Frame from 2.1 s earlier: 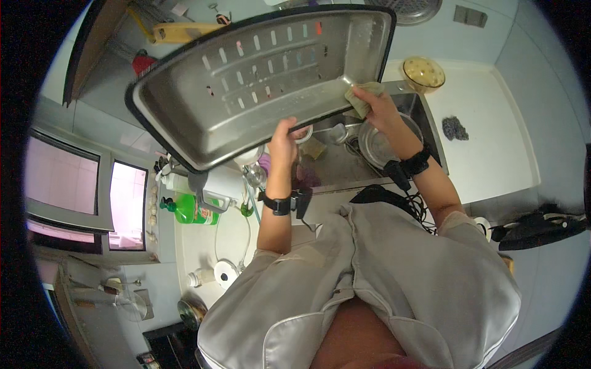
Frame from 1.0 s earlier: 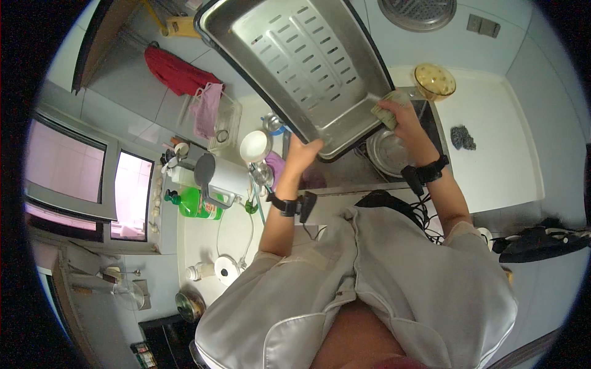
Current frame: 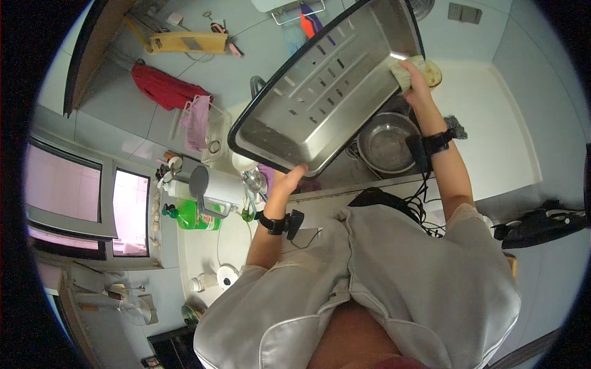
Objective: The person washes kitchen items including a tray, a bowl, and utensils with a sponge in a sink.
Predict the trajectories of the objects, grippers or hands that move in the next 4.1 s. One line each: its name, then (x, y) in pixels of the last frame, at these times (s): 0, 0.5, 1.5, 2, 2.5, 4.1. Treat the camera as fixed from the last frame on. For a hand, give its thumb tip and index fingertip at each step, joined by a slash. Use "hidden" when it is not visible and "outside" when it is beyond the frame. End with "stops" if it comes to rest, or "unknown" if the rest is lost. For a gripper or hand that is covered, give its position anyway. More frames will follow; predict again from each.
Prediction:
slotted metal tray with black rim: (325, 83) (309, 79) (327, 90) (329, 90) (307, 99) (285, 84)
green scouring sponge: (407, 73) (365, 82) (302, 112) (296, 91) (336, 105) (374, 86)
left hand: (304, 165)/(301, 155) (300, 156)/(296, 149) (306, 172)/(288, 152) (305, 168)/(289, 145) (290, 173)/(268, 150) (244, 161)/(240, 147)
right hand: (398, 60)/(394, 60) (359, 79)/(388, 58) (313, 125)/(307, 111) (301, 110)/(290, 92) (343, 114)/(338, 112) (376, 105)/(367, 93)

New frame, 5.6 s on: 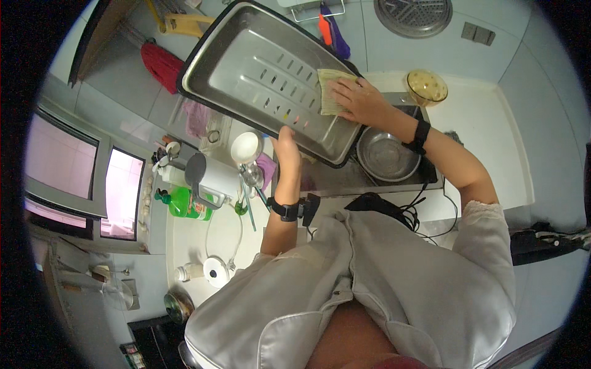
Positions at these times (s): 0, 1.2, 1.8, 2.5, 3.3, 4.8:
slotted metal tray with black rim: (275, 83) (268, 84) (262, 84) (234, 97) (241, 164) (439, 108)
green scouring sponge: (334, 91) (328, 101) (331, 119) (393, 112) (405, 125) (470, 183)
left hand: (288, 129)/(288, 122) (278, 130)/(253, 119) (270, 132)/(254, 120) (246, 145)/(224, 145) (240, 194)/(238, 187) (355, 150)/(359, 138)
right hand: (341, 121)/(331, 98) (347, 106)/(339, 89) (341, 132)/(329, 126) (398, 113)/(393, 106) (407, 120)/(407, 117) (474, 164)/(471, 163)

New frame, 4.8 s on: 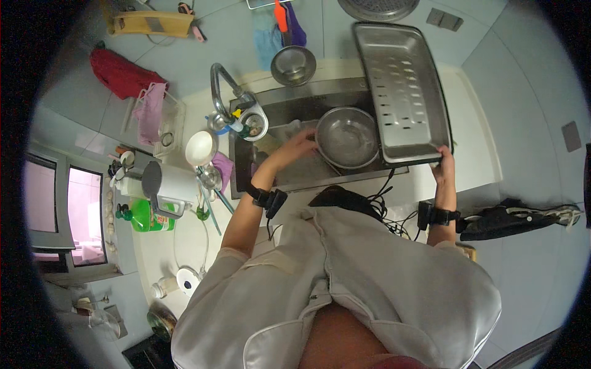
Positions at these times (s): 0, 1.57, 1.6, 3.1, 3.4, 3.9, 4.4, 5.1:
slotted metal tray with black rim: (401, 94) (434, 115) (439, 117) stops
green scouring sponge: (436, 166) (456, 183) (459, 186) (336, 117) (321, 111) (301, 123) (303, 130) (288, 113)
amber glass bowl: (385, 72) (385, 72) (385, 72) (325, 97) (300, 111) (278, 114) (291, 113) (301, 113)
left hand: (314, 143)/(317, 130) (326, 155)/(325, 156) (327, 153)/(326, 155) (319, 118)/(312, 110) (289, 140)/(276, 122) (271, 143)/(258, 123) (276, 142)/(267, 124) (287, 139)/(274, 117)
right hand: (439, 147)/(436, 146) (460, 177)/(459, 181) (462, 181)/(461, 186) (345, 128)/(337, 123) (326, 134)/(315, 121) (308, 145)/(306, 124) (312, 150)/(309, 138) (294, 138)/(287, 131)

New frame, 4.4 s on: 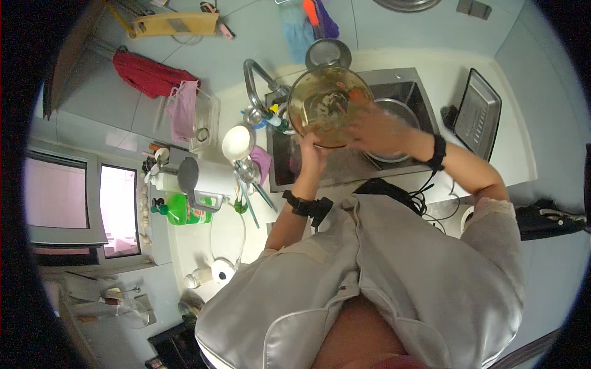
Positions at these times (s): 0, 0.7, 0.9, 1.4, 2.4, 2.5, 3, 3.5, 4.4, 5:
green scouring sponge: (344, 125) (327, 106) (343, 103) (322, 91) (354, 104) (353, 102) (337, 111) (342, 95) (333, 110) (324, 116)
amber glass bowl: (331, 106) (340, 107) (337, 111) (334, 109) (325, 104) (324, 108) (325, 102) (320, 98) (314, 95) (326, 96)
left hand: (316, 136)/(306, 117) (327, 133)/(313, 110) (323, 137)/(310, 117) (324, 137)/(315, 117) (293, 120)/(294, 100) (299, 125)/(301, 100) (319, 136)/(296, 113) (293, 116)/(292, 93) (285, 123)/(290, 98) (313, 137)/(303, 112)
right hand: (353, 145)/(350, 133) (335, 132)/(327, 125) (360, 132)/(357, 124) (337, 110)/(320, 99) (369, 118)/(361, 119) (369, 115)/(364, 115) (348, 131)/(340, 126) (365, 108)/(362, 106) (353, 125)/(342, 122) (341, 141)/(332, 133)

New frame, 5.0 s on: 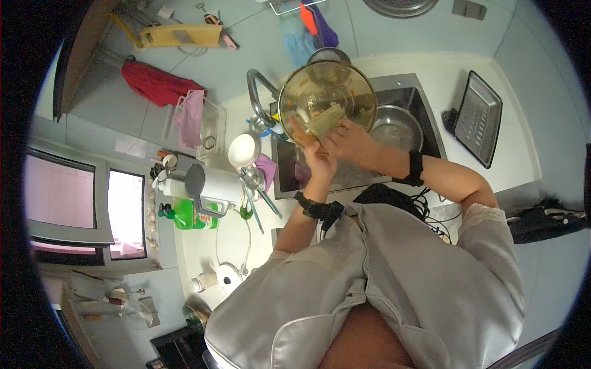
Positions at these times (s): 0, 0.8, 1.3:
left hand: (315, 143)/(305, 118) (311, 144)/(293, 124) (296, 134)/(298, 112)
right hand: (342, 146)/(333, 138) (332, 154)/(326, 148) (355, 140)/(345, 138)

